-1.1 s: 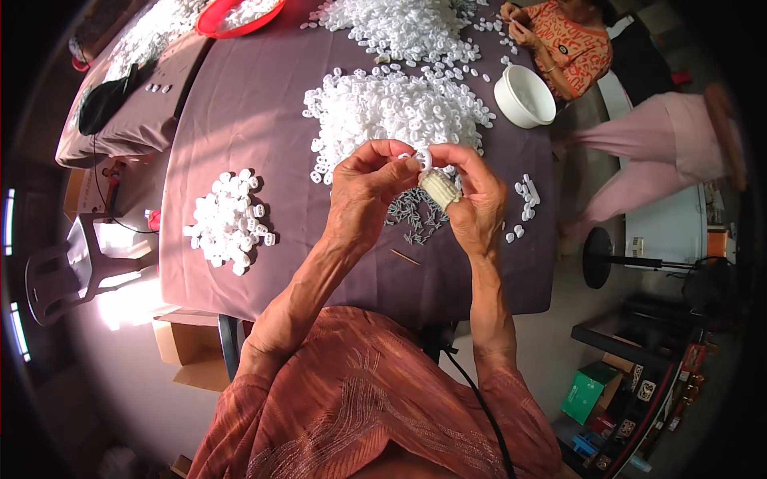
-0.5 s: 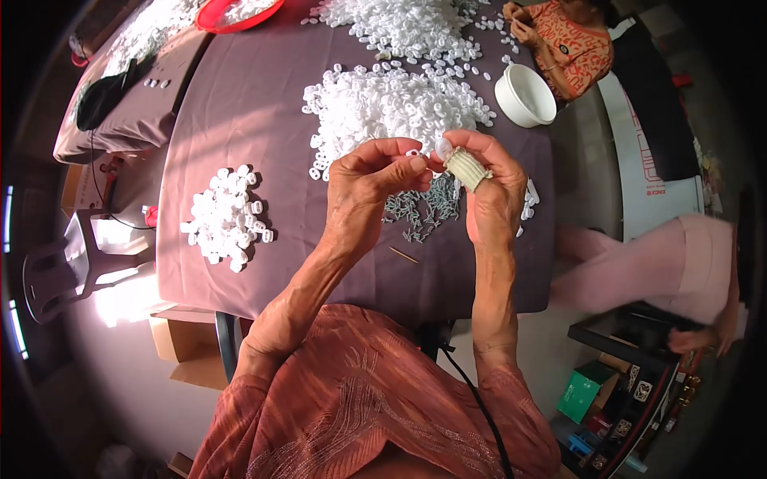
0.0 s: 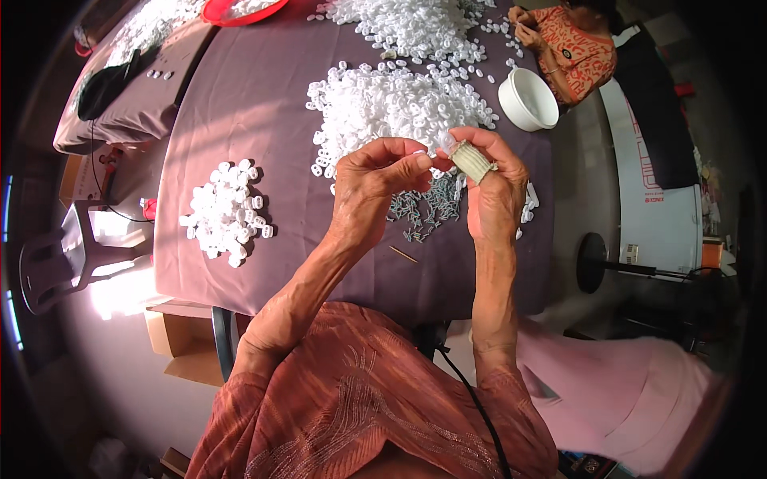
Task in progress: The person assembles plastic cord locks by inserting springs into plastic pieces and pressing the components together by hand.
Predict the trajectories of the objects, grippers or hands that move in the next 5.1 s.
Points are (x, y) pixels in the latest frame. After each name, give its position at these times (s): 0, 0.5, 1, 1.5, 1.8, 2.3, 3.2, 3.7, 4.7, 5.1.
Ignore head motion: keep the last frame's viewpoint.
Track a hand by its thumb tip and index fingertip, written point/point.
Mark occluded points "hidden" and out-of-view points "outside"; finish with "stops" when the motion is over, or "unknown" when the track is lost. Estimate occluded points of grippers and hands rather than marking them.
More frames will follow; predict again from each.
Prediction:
white plastic cord lock housing: (446, 141) (449, 142) (451, 143) (448, 146) (447, 146) (443, 147) (444, 145) (443, 145) (438, 148) (432, 148)
right hand: (464, 152)/(454, 131) (469, 149)/(459, 129) (470, 154)/(460, 131) (468, 164)/(456, 136) (472, 169)/(454, 138) (464, 166)/(452, 138) (460, 158)/(455, 136) (464, 170)/(451, 137) (453, 160)/(448, 139) (449, 163)/(443, 143)

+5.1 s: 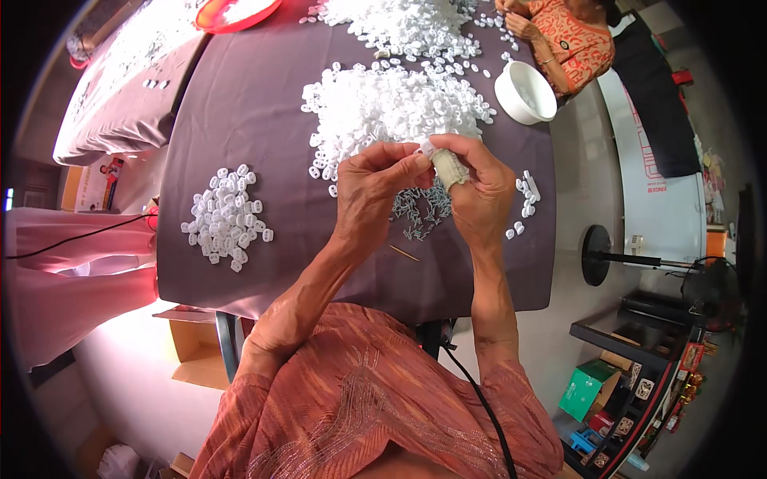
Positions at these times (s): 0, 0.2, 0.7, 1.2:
right hand: (445, 160)/(438, 141) (447, 159)/(439, 139) (428, 169)/(429, 139) (429, 173)/(427, 142)

